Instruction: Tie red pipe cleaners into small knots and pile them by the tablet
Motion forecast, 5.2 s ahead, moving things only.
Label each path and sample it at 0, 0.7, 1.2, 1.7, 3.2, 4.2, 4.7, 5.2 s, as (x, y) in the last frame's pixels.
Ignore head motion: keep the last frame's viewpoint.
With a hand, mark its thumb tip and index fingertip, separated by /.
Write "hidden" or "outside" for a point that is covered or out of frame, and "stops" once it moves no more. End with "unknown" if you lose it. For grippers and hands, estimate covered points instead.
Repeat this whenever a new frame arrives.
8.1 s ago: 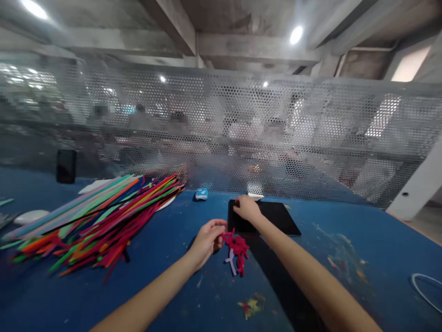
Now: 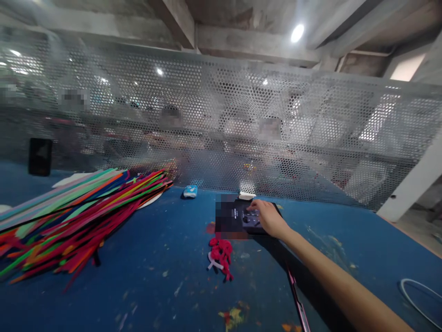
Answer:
pink utility knife: (298, 301) (302, 313) (285, 308) (278, 297) (293, 290) stops
short red pipe cleaner piece: hidden hidden (195, 301) (199, 302) (201, 306) (207, 312) (209, 326) outside
right hand: (251, 214)/(248, 208) (290, 266)/(278, 261) (300, 286)/(288, 281) (297, 286)/(289, 282) (279, 205)/(278, 200) (252, 210)/(251, 204) unknown

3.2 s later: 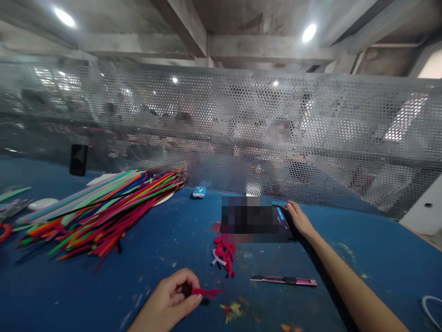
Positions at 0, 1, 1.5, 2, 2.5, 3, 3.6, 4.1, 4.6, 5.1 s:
short red pipe cleaner piece: (204, 292) (210, 299) (211, 311) (211, 316) (206, 312) (214, 316) (223, 330) (234, 295) (230, 305) hidden
long red pipe cleaner: hidden hidden hidden hidden hidden hidden hidden hidden (134, 229) (205, 296)
left hand: (204, 293)/(198, 296) (204, 296)/(203, 301) (200, 314)/(204, 311) (198, 320)/(205, 315) (199, 297)/(202, 303) (205, 301)/(207, 308) outside (163, 261)/(167, 262) (127, 244)/(140, 240) (198, 321)/(205, 314)
right hand: (285, 207)/(285, 202) (257, 211)/(256, 205) unknown

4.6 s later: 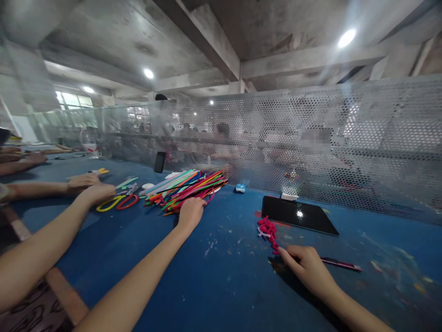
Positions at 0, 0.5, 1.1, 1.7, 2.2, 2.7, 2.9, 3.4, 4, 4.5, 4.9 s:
long red pipe cleaner: (205, 197) (259, 236) (274, 246) (315, 228) (290, 243) (296, 238) (288, 234) (282, 248) (276, 242) stops
left hand: (202, 206)/(208, 206) (255, 247)/(259, 248) (256, 247)/(257, 243) (252, 224)/(256, 223) (254, 230)/(254, 229) (259, 239)/(256, 239) (260, 249)/(258, 245) (252, 232)/(248, 225) (255, 235)/(252, 230) (255, 236)/(254, 229) (256, 232)/(254, 230)
right hand: (279, 249)/(295, 269) (278, 262)/(265, 245) (292, 247)/(283, 240) (305, 230)/(299, 232) (290, 237)/(284, 244) (297, 232)/(292, 237) (304, 225)/(297, 226) (296, 236)/(300, 263) (292, 239)/(302, 269) stops

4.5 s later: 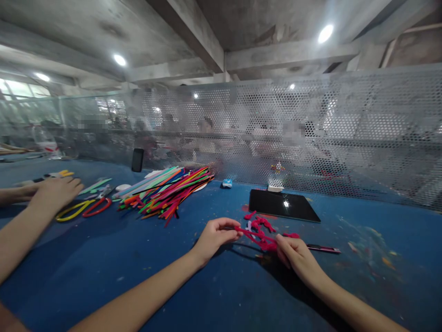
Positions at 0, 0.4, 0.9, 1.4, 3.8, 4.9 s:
pink utility knife: (318, 248) (318, 248) (318, 248) (318, 248) (318, 248) (269, 259)
long red pipe cleaner: (261, 239) (262, 239) (260, 229) (259, 245) outside (233, 257)
left hand: (240, 234)/(240, 227) (241, 230)/(239, 227) (233, 218)/(232, 219) (244, 230)/(241, 233) outside (246, 243)/(245, 248)
right hand: (276, 234)/(287, 263) (275, 234)/(286, 263) (272, 238)/(272, 239) (262, 263)/(264, 226) (304, 331)/(290, 325) (287, 281)/(277, 271)

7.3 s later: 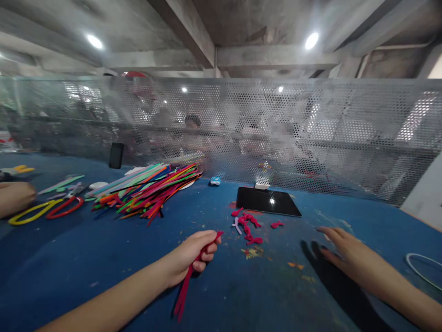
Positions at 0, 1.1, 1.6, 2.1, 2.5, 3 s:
long red pipe cleaner: (193, 268) (257, 232) (273, 224) (266, 235) (267, 224) (258, 247)
cut length of red pipe cleaner: hidden (225, 275) (235, 269) stops
left hand: (220, 234)/(219, 244) (250, 233)/(246, 242) (239, 224)/(246, 219) (260, 253)/(260, 255) (252, 240)/(249, 245) (262, 253)/(262, 257)
right hand: (324, 249)/(318, 231) (274, 224)/(274, 224) (290, 219)/(293, 218) (287, 222)/(287, 221) (278, 240)/(287, 217) (270, 263)/(257, 249)

